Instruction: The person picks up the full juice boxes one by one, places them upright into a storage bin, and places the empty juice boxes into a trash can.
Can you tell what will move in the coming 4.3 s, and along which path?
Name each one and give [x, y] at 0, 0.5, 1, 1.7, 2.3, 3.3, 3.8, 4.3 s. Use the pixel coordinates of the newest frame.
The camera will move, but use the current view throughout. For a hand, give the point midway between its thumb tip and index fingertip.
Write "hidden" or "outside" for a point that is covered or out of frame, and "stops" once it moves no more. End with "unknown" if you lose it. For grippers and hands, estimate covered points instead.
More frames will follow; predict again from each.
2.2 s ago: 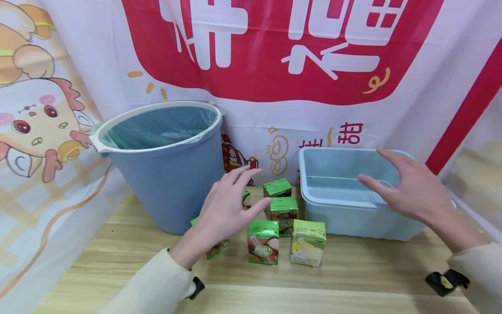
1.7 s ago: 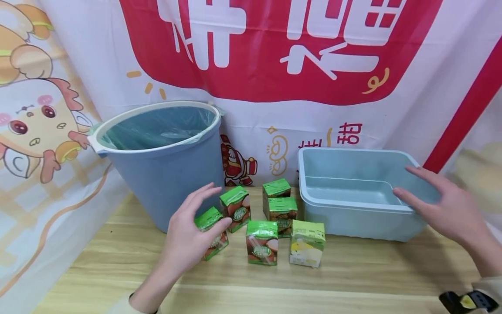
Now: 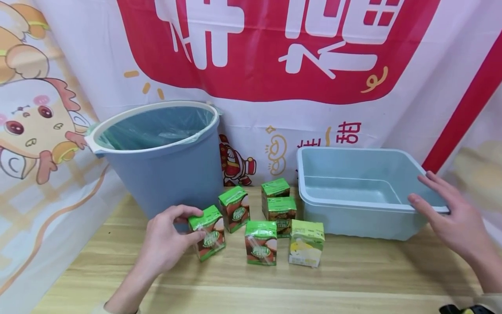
green and brown juice box: [208, 233] [206, 222] [209, 213] [228, 188] [271, 166] [332, 152] [342, 156] [347, 166]
left hand: [201, 224] [198, 207] [197, 199] [215, 173] [260, 148] [325, 133] [334, 138] [340, 149]

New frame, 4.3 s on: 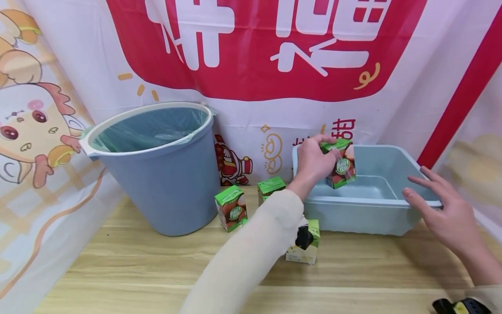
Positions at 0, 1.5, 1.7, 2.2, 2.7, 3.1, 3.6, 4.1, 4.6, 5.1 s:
green and brown juice box: [340, 163] [342, 185] stops
green and brown juice box: [244, 223] [244, 223] [244, 223] [244, 223] [244, 223] [244, 223] [244, 223] [244, 223] [244, 223] [257, 241]
left hand: [334, 146] [335, 178] [336, 176] [341, 165] [327, 150] [304, 161] [270, 176] [258, 203] [253, 219] [256, 229]

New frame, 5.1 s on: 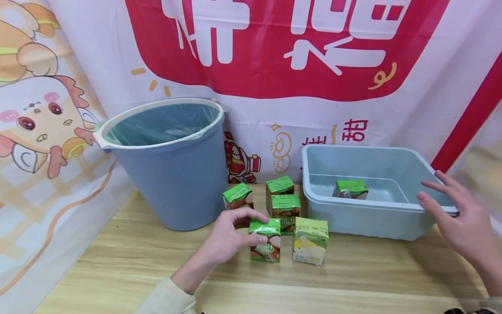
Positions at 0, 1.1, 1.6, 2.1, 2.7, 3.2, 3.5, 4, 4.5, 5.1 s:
green and brown juice box: [265, 240] [268, 240] [267, 240] [264, 237] [263, 227] [265, 208] [270, 194] [274, 167] [279, 155] [315, 150]
left hand: [264, 228] [261, 231] [261, 230] [257, 224] [253, 211] [250, 191] [251, 176] [251, 147] [258, 136] [297, 131]

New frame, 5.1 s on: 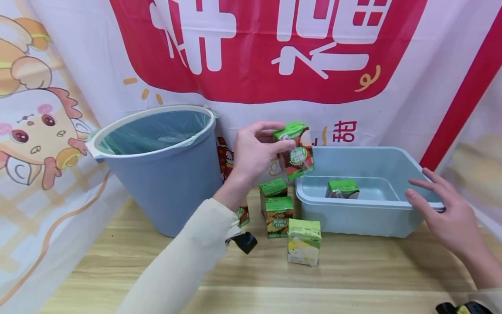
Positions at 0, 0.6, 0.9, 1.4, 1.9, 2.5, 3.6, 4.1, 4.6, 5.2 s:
green and brown juice box: [295, 151] [317, 148] [319, 151] [317, 163] [319, 172] [326, 177] [324, 182] [318, 184] stops
left hand: [285, 134] [310, 131] [312, 136] [314, 150] [318, 160] [323, 167] [322, 172] [322, 165] [311, 156] [291, 163]

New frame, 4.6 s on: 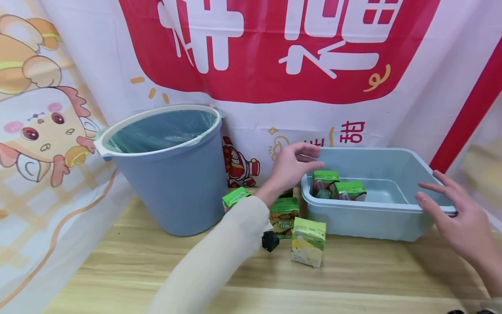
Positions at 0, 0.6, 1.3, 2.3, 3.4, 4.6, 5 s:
left hand: [318, 157] [298, 163] [294, 199] [302, 216] [307, 233] [308, 234] [310, 230]

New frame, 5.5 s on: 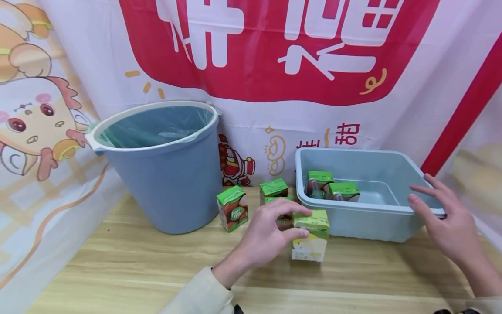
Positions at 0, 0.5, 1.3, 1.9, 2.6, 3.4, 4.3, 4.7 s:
yellow and light green juice box: [311, 235] [320, 226] [334, 199] [341, 182] [345, 165] [351, 157] [348, 169] [350, 178]
left hand: [307, 223] [316, 210] [332, 181] [337, 163] [342, 149] [345, 146] [342, 162] [340, 172]

